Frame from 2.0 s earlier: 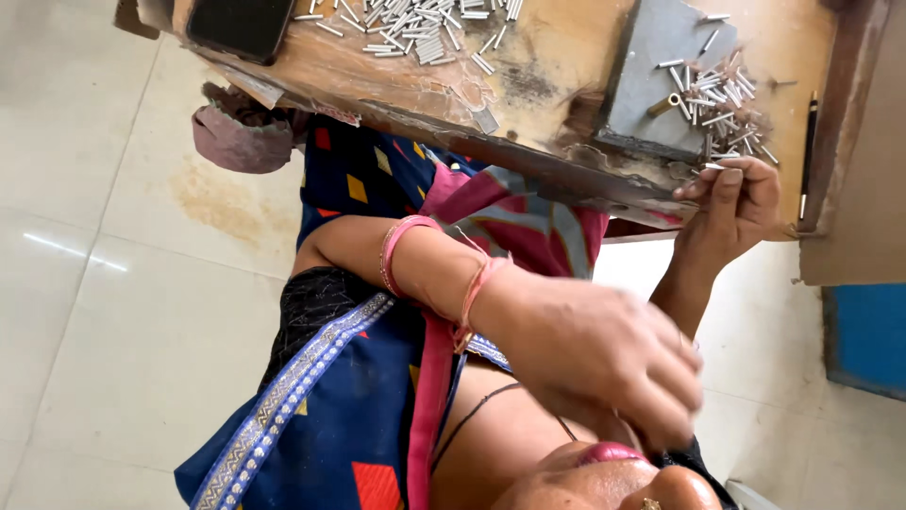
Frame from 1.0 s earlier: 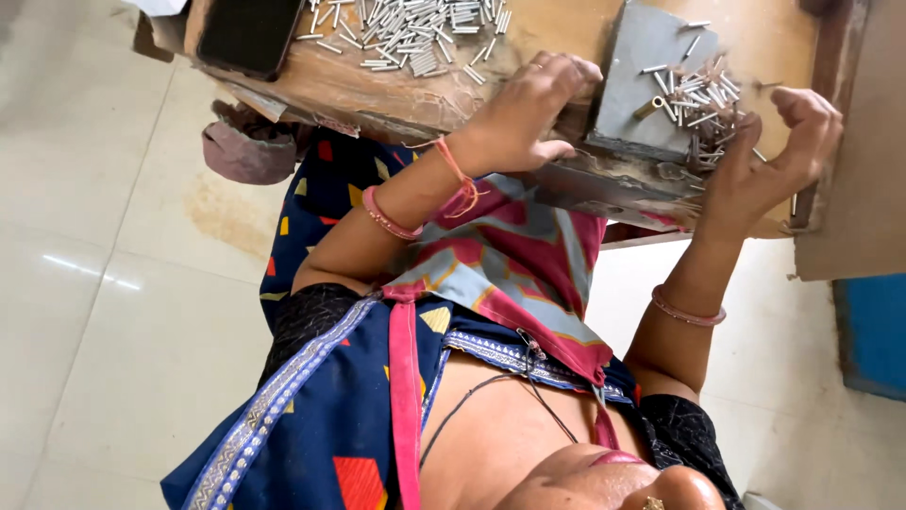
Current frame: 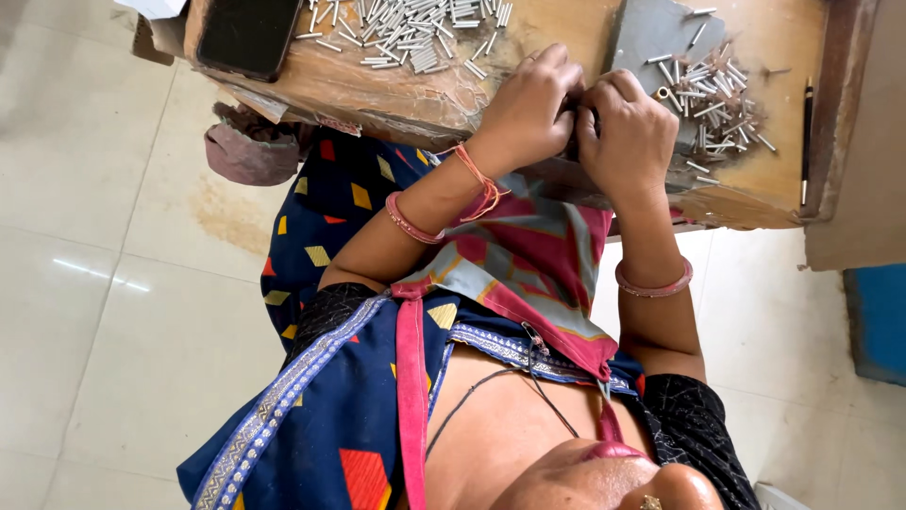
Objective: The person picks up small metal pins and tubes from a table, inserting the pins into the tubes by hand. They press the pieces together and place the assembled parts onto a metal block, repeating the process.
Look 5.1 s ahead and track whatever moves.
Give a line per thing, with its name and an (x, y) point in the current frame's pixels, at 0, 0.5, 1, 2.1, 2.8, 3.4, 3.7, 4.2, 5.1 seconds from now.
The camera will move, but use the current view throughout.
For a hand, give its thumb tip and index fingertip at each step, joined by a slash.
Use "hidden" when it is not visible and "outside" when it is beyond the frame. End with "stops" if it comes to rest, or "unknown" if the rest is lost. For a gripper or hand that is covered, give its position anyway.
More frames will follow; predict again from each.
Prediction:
small white tube: hidden hidden hidden hidden hidden (639, 175) (634, 190) (627, 215) (636, 218)
left hand: (568, 109)/(574, 90) (571, 105)/(571, 85) (618, 67)/(616, 65) (610, 169)/(600, 173) (520, 94)/(534, 75) (621, 183)/(629, 166) (617, 203)/(626, 183) (619, 242)/(634, 222) (625, 220)/(619, 212)
right hand: (584, 110)/(589, 101) (612, 135)/(621, 136) (581, 169)/(586, 157) (610, 178)/(624, 166) (603, 184)/(614, 181) (658, 177)/(648, 179) (644, 191)/(637, 192) (628, 234)/(633, 225) (650, 222)/(655, 219)

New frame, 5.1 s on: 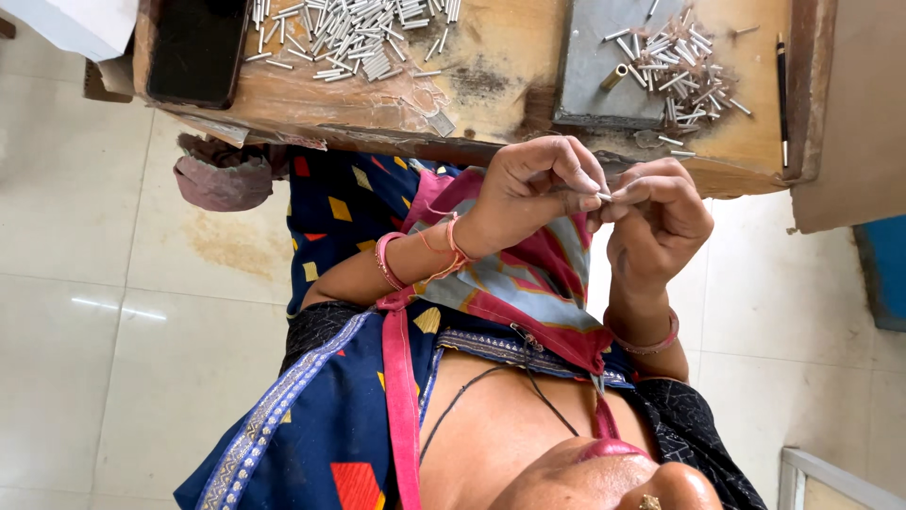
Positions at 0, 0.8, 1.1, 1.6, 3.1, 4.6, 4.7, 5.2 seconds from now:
small white tube: (603, 197) (601, 190) (598, 197) (606, 205) (597, 188) (599, 222) (600, 223) (606, 210)
left hand: (591, 201)/(583, 194) (589, 199)/(578, 190) (588, 203)/(582, 196) (591, 204)/(586, 202) (590, 196)/(572, 202) (598, 208)/(579, 219) (602, 210)/(580, 219) (598, 205)/(588, 203)
right hand: (621, 199)/(623, 195) (586, 201)/(619, 166) (601, 197)/(613, 188) (610, 200)/(624, 197) (594, 194)/(606, 185) (588, 219)/(598, 215) (590, 220)/(599, 216) (613, 215)/(621, 212)

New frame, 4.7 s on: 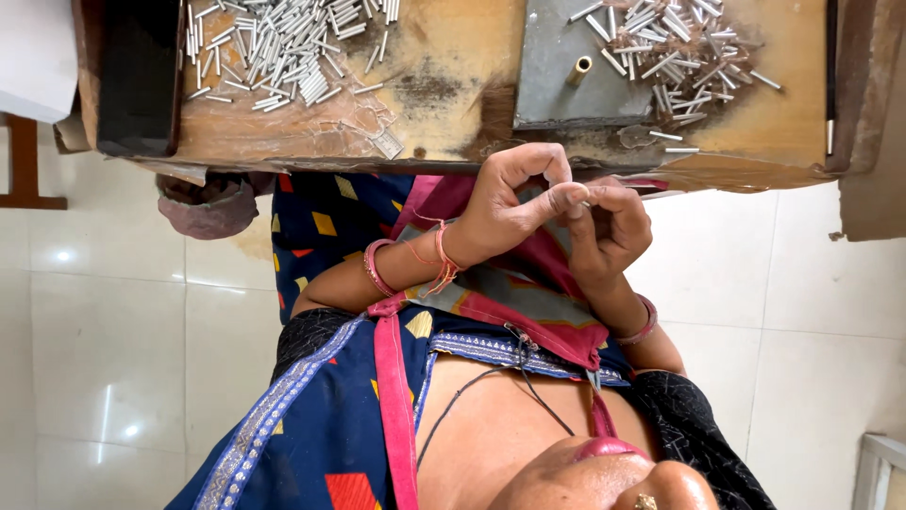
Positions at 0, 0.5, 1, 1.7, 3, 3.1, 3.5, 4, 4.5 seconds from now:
small white tube: (585, 203) (588, 189) (553, 182) (591, 181) hidden hidden hidden hidden hidden
left hand: (580, 191)/(560, 202) (578, 185)/(567, 183) (536, 172)/(531, 182) (453, 116)/(437, 124) (490, 78)/(471, 55) (463, 51)/(463, 46) (436, 119)/(442, 90) (442, 118)/(450, 89) (446, 113)/(451, 78)
right hand: (577, 199)/(586, 193) (598, 193)/(607, 188) (532, 225)/(563, 170) (613, 190)/(624, 175) (520, 108)/(529, 91) (462, 136)/(462, 115) (458, 133)/(452, 110) (467, 147)/(459, 115) (457, 156)/(454, 140)

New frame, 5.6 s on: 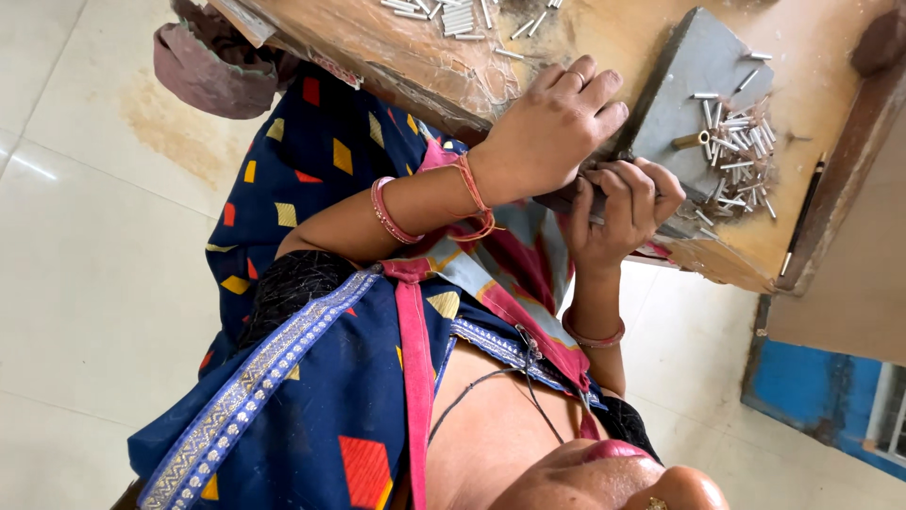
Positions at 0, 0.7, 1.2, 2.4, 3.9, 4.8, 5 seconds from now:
thin copper wire pins: hidden hidden hidden (623, 110) hidden (734, 146) (726, 166)
left hand: (589, 135)/(610, 108) (597, 141)/(605, 118) (607, 153)/(639, 142) (610, 102)/(614, 99) (685, 136)/(693, 116) (722, 167)/(746, 127) (724, 169)/(728, 157)
right hand: (586, 177)/(594, 175) (582, 176)/(592, 179) (629, 190)/(638, 196) (650, 167)/(661, 168) (710, 139)/(727, 104) (752, 147)/(751, 150) (750, 169)/(750, 167)

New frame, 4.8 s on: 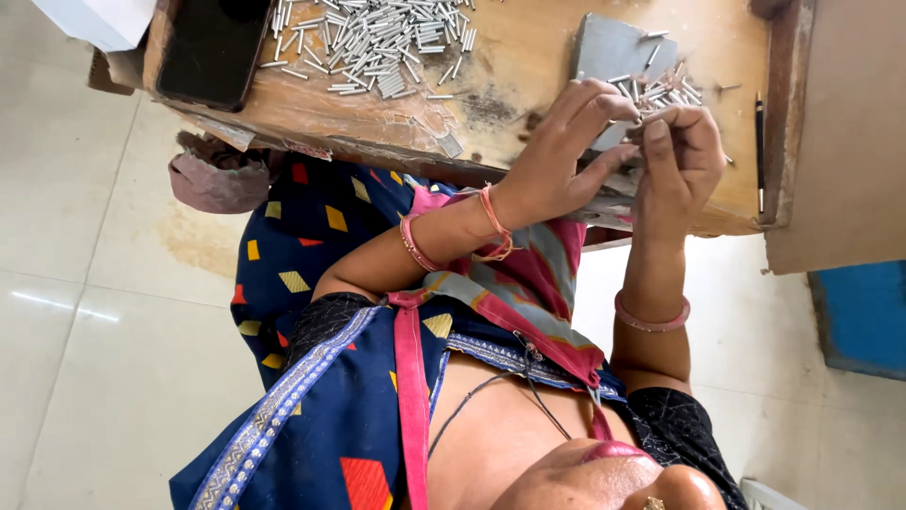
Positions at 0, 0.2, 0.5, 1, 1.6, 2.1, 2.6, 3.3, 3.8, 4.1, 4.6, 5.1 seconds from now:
small white tube: (440, 96) (440, 96) (440, 96) (440, 96) (584, 154) (599, 164) (614, 174) (611, 177) (611, 184) (612, 187) (614, 184) (616, 199)
thin copper wire pins: (637, 127) (633, 148) (625, 173) (568, 170) hidden hidden hidden hidden hidden hidden hidden hidden
left hand: (628, 150)/(630, 111) (627, 152)/(623, 141) (607, 167)/(597, 165) (552, 167)/(551, 161) (554, 152)/(565, 144) (587, 181)/(598, 157) (585, 181)/(587, 175) (587, 182)/(578, 174) (590, 186)/(587, 181) (598, 188)/(582, 188) (599, 187)/(589, 182) (599, 196)/(580, 195)
right hand: (660, 123)/(661, 125) (660, 144)/(662, 141) (691, 174)/(667, 180) (585, 174)/(585, 169) (578, 158)/(583, 158) (606, 169)/(601, 167) (626, 187)/(629, 183) (602, 181)/(611, 174) (607, 188)/(618, 175) (607, 193)/(619, 184) (612, 186)/(625, 187) (609, 198)/(619, 203)

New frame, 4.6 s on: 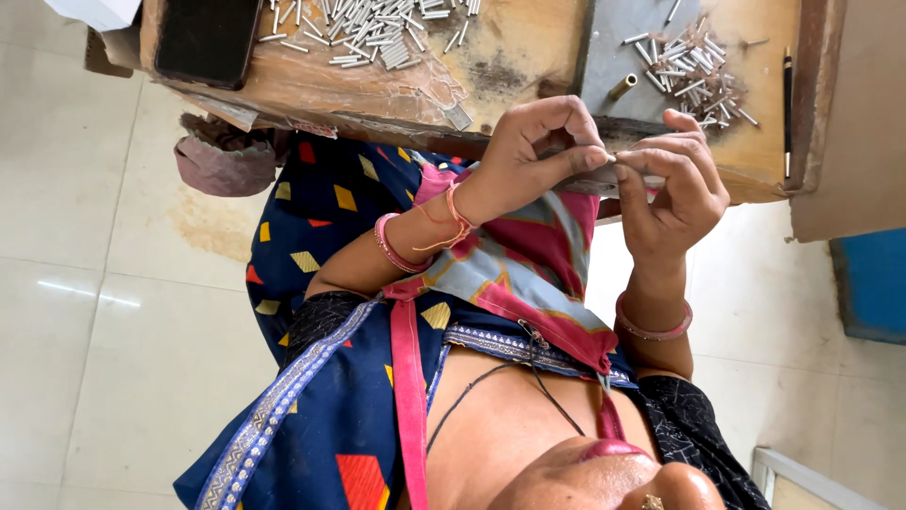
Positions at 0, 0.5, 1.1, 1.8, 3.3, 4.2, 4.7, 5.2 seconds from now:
small white tube: (610, 157) (610, 174) (610, 183) (610, 193) (611, 201) (600, 149) hidden hidden
left hand: (601, 160)/(590, 155) (601, 170)/(581, 170) (602, 180)/(586, 178) (601, 191)/(586, 188) (609, 207)/(586, 199) (587, 170)/(592, 160) (562, 95)/(567, 69) (537, 35)/(554, 41)
right hand: (615, 158)/(630, 159) (612, 172)/(623, 177) (613, 181)/(628, 174) (609, 189)/(626, 190) (608, 204)/(625, 202) (613, 154)/(615, 147) (613, 79)/(617, 69) (559, 99)/(558, 83)

